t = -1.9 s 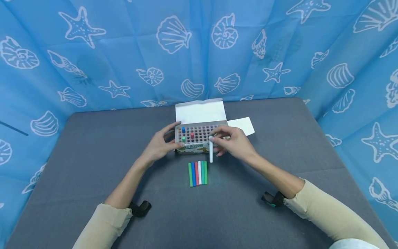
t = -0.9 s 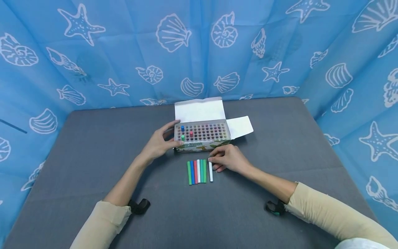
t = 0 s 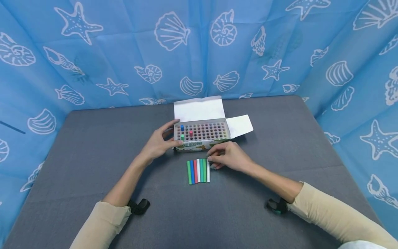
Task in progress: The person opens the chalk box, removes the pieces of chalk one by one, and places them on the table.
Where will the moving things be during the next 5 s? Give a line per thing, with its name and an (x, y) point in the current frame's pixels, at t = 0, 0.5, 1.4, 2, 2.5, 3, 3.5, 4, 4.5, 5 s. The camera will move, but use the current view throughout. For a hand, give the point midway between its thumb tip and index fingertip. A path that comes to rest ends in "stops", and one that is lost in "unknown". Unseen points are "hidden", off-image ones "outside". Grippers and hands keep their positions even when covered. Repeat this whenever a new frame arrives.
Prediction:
red chalk stick: (191, 133) (191, 133) (191, 133) (191, 134) (191, 133) (193, 130) (195, 127) (203, 129) (212, 141) (215, 160)
right hand: (212, 158) (209, 147) (199, 131) (194, 134) (194, 133) (196, 127) (200, 118) (207, 119) (215, 131) (218, 149)

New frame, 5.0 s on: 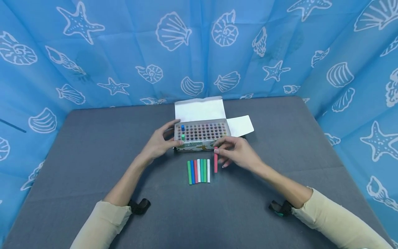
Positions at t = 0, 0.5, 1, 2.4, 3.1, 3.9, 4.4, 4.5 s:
red chalk stick: (216, 160) (215, 169) (212, 171) stops
right hand: (219, 150) (217, 159) (215, 161) (208, 134) (193, 125) (186, 128) (184, 124) (185, 123)

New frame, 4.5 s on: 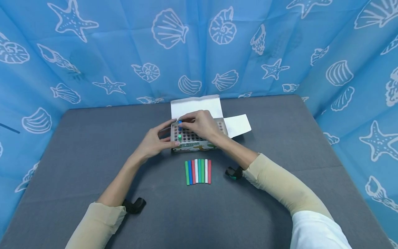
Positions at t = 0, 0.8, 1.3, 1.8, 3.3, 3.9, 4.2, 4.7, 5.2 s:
blue chalk stick: (180, 126) (186, 123) (197, 132) (207, 143) (215, 170) stops
right hand: (182, 123) (190, 115) (202, 121) (211, 132) (219, 160) (218, 161) (219, 159) (213, 150) (200, 140)

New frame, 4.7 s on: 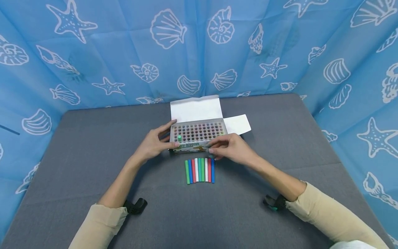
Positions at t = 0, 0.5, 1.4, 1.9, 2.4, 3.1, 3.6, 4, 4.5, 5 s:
green chalk stick: (179, 138) (179, 138) (179, 138) (179, 138) (179, 136) (181, 132) (186, 130) (194, 134) (208, 141) (217, 156)
right hand: (213, 149) (200, 139) (184, 136) (183, 139) (182, 135) (184, 126) (189, 121) (197, 124) (211, 131) (219, 146)

